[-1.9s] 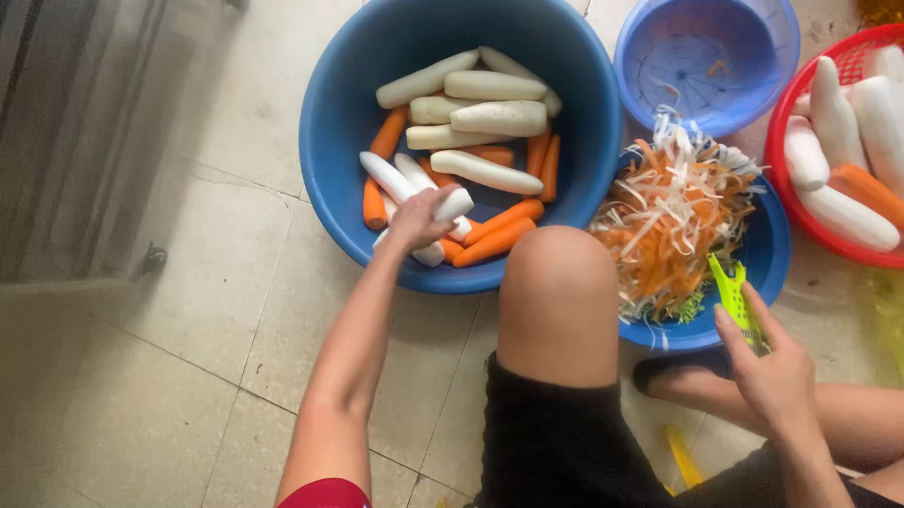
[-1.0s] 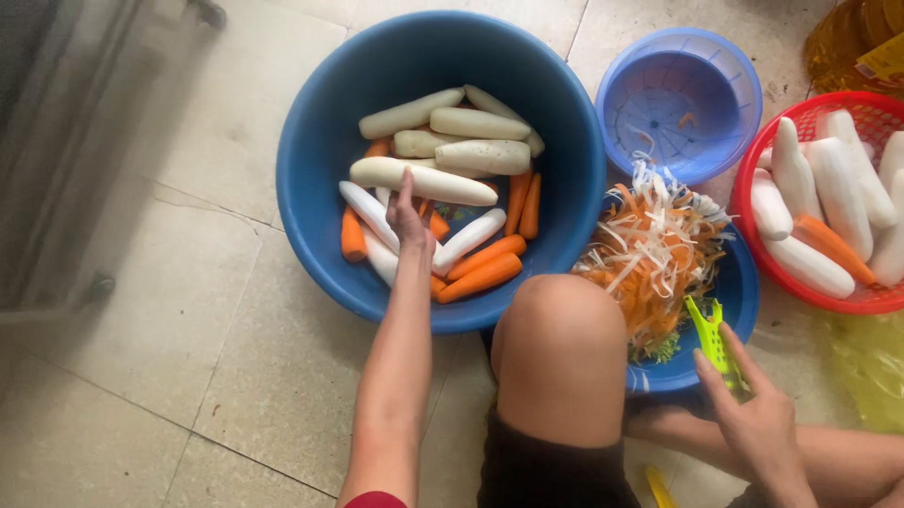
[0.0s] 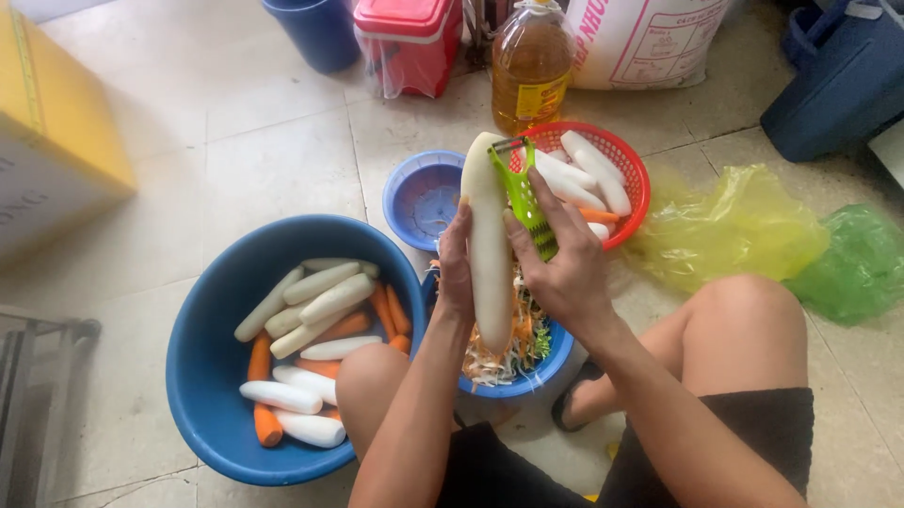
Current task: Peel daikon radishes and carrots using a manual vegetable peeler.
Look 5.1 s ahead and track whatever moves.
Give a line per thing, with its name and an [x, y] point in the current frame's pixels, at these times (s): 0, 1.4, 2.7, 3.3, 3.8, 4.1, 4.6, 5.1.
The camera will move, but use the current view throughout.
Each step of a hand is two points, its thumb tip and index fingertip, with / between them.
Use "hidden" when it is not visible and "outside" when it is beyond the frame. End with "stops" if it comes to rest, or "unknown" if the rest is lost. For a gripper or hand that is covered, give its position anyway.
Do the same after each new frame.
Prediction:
green vegetable peeler: [521, 195] [490, 213] [500, 332] [498, 231] [486, 175] [475, 275] [490, 238] [485, 178]
long white daikon radish: [489, 240] [464, 227] [432, 200] [436, 215] [465, 228] [438, 209] [443, 220] [460, 232]
left hand: [459, 207]/[491, 196] [439, 197]/[458, 184] [401, 176]/[426, 167] [405, 183]/[434, 162] [443, 197]/[457, 164] [412, 184]/[419, 157] [414, 189]/[450, 177] [440, 198]/[465, 179]
right hand: [509, 223]/[531, 167] [483, 245]/[497, 183] [499, 363]/[497, 303] [489, 261]/[504, 198] [475, 207]/[496, 144] [475, 307]/[480, 247] [484, 267]/[494, 209] [476, 210]/[492, 147]

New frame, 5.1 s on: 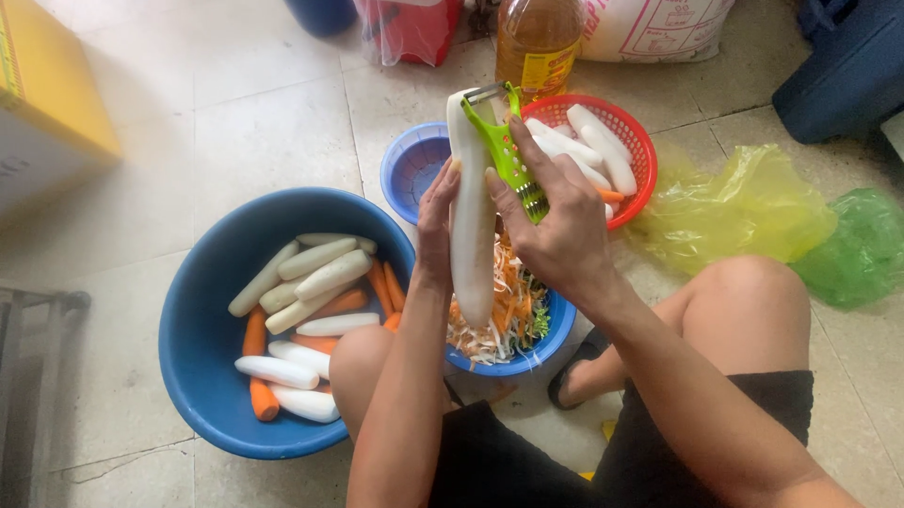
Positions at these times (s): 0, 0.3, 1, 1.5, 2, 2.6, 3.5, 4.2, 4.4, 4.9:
green vegetable peeler: [504, 148] [494, 288] [508, 156] [501, 295] [517, 221] [513, 162] [501, 168] [489, 294] [515, 329] [505, 164]
long white daikon radish: [470, 207] [432, 176] [471, 216] [435, 178] [453, 203] [470, 219] [464, 211] [436, 188] [404, 184] [468, 215]
left hand: [452, 170]/[479, 150] [405, 148]/[432, 136] [451, 178]/[481, 156] [408, 149]/[437, 131] [429, 162]/[459, 148] [461, 186]/[474, 148] [441, 167]/[464, 151] [402, 151]/[436, 148] [355, 149]/[387, 130] [456, 184]/[470, 154]
right hand: [493, 184]/[514, 113] [492, 320]/[496, 258] [497, 191]/[518, 122] [499, 326]/[502, 267] [509, 251]/[521, 190] [504, 196]/[520, 130] [493, 201]/[511, 133] [487, 325]/[489, 262] [516, 361]/[515, 303] [497, 195]/[512, 130]

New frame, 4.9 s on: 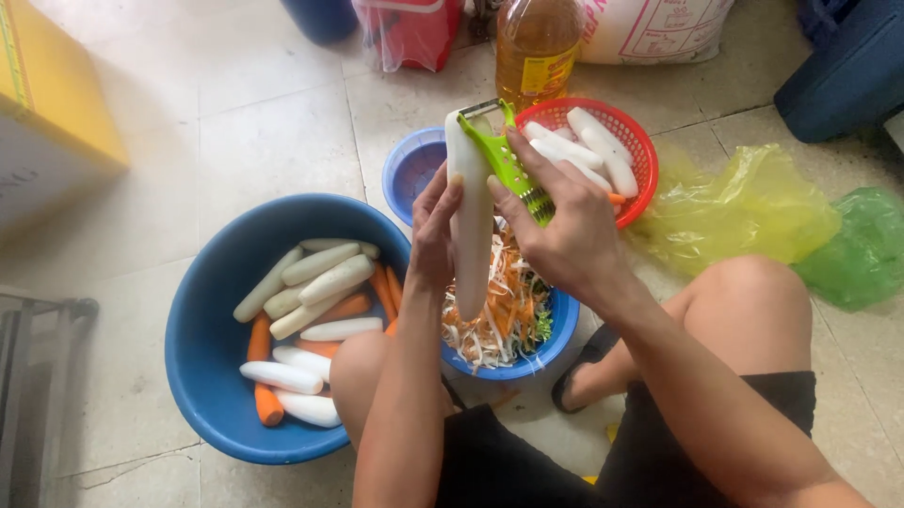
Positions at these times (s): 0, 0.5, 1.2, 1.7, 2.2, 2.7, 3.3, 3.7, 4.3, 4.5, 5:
green vegetable peeler: [504, 161] [493, 256] [496, 163] [502, 155] [519, 287] [500, 158] [500, 336] [503, 207] [482, 271] [516, 326] [490, 162]
long white daikon radish: [469, 213] [447, 182] [468, 208] [466, 207] [416, 186] [473, 210] [410, 182] [454, 201] [439, 186] [408, 186] [467, 210]
left hand: [456, 182]/[470, 153] [428, 155]/[439, 130] [442, 172]/[469, 160] [451, 174]/[470, 147] [364, 149]/[410, 143] [448, 176]/[473, 166] [358, 148]/[404, 143] [410, 161]/[459, 162] [405, 160]/[434, 153] [343, 155]/[394, 142] [426, 170]/[462, 152]
right hand: [496, 192]/[511, 127] [490, 286]/[494, 219] [490, 195]/[508, 130] [496, 187]/[513, 123] [516, 318]/[520, 261] [491, 186]/[508, 124] [502, 364]/[500, 307] [495, 238]/[507, 176] [481, 307]/[486, 244] [515, 357]/[515, 297] [479, 193]/[496, 127]

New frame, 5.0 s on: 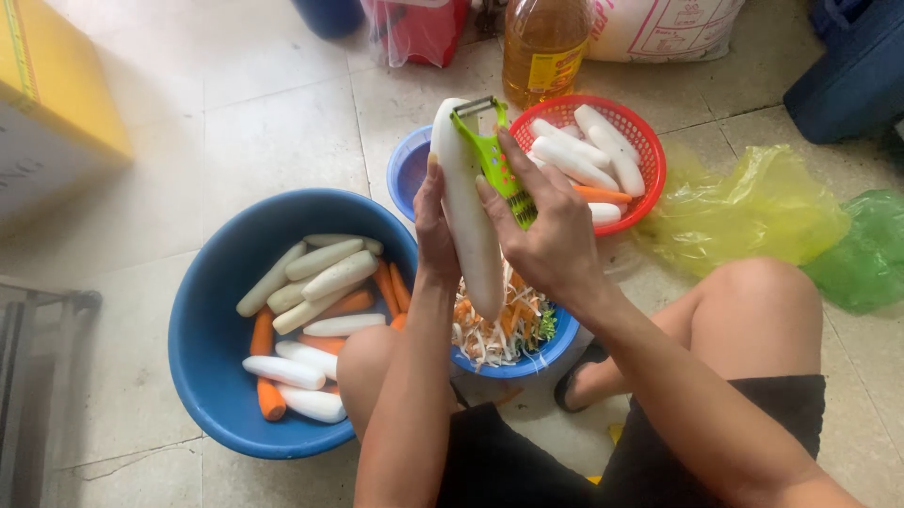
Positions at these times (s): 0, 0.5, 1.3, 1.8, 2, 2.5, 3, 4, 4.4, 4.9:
green vegetable peeler: [492, 159] [494, 301] [486, 157] [532, 333] [516, 290] [538, 275] [514, 280] [501, 285] [501, 285] [496, 266]
long white daikon radish: [468, 207] [432, 179] [466, 213] [409, 185] [422, 186] [232, 238] [310, 356] [338, 319] stops
thick orange carrot: [386, 288] [386, 288] [386, 288] [386, 288] [386, 288] [386, 288] [386, 288] [386, 288] [362, 262] [285, 230]
left hand: [427, 166]/[463, 149] [385, 144]/[421, 142] [430, 168]/[467, 148] [344, 148]/[403, 148] [364, 149]/[418, 153] [153, 265]/[173, 226] [338, 355]/[326, 324] [397, 282]/[387, 278] [391, 271]/[372, 270] [279, 244]/[267, 233]
right hand: [480, 191]/[498, 124] [492, 333]/[496, 270] [476, 193]/[496, 124] [529, 362]/[531, 307] [514, 321]/[519, 264] [532, 291]/[544, 262] [511, 298]/[519, 266] [500, 304]/[503, 271] [500, 303]/[503, 269] [495, 287]/[502, 251]

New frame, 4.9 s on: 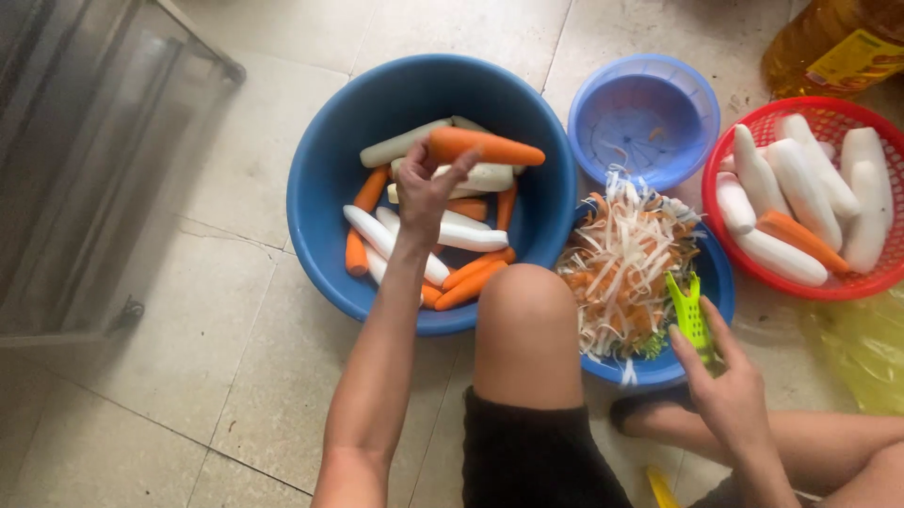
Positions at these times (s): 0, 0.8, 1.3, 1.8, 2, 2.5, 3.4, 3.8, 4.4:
green vegetable peeler: [688, 313] [885, 311] [731, 413] [873, 272] [864, 284] [841, 311] [843, 309] [805, 310] [884, 279]
thick orange carrot: [484, 147] [722, 252] [694, 180] [708, 246] [711, 239] [709, 225] [707, 225] [710, 214] [709, 244]
left hand: [473, 160]/[461, 138] [787, 172]/[826, 207] [730, 105]/[753, 151] [763, 166]/[820, 180] [779, 164]/[819, 165] [758, 147]/[802, 168] [762, 145]/[820, 150] [781, 147]/[819, 135] [771, 166]/[829, 171]
right hand: [676, 339]/[704, 300] [839, 337]/outside [710, 443]/[756, 385] [822, 308]/outside [815, 323]/outside [798, 349]/[885, 284] [803, 341]/[892, 276] [766, 348]/[846, 278] [834, 314]/outside

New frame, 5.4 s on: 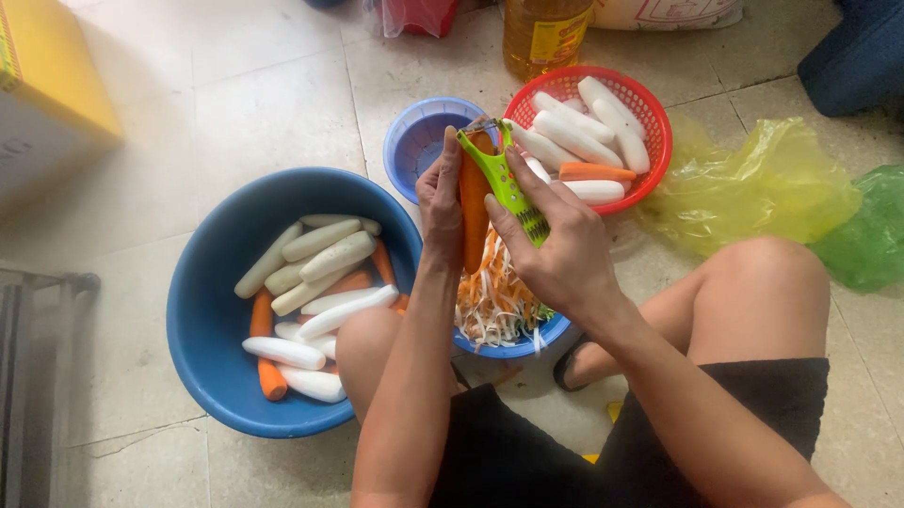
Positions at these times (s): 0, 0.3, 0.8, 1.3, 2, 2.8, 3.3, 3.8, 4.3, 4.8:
green vegetable peeler: [501, 178] [485, 296] [497, 178] [493, 304] [499, 182] [497, 204] [493, 216] [498, 214] [488, 260] [499, 210]
thick orange carrot: [472, 200] [428, 170] [464, 197] [434, 171] [471, 201] [461, 196] [459, 188] [456, 199] [442, 177] [458, 207]
left hand: [445, 143]/[484, 141] [394, 122]/[424, 100] [432, 139]/[473, 121] [400, 124]/[425, 97] [437, 148]/[468, 125] [418, 140]/[461, 121] [434, 136]/[456, 112] [412, 138]/[458, 127] [410, 132]/[443, 117] [415, 145]/[460, 138]
right hand: [493, 209]/[511, 146] [484, 326]/[488, 268] [491, 211]/[509, 147] [494, 333]/[500, 272] [493, 216]/[513, 153] [492, 238]/[507, 176] [485, 249]/[500, 186] [492, 245]/[507, 182] [485, 295]/[494, 230] [493, 239]/[510, 180]

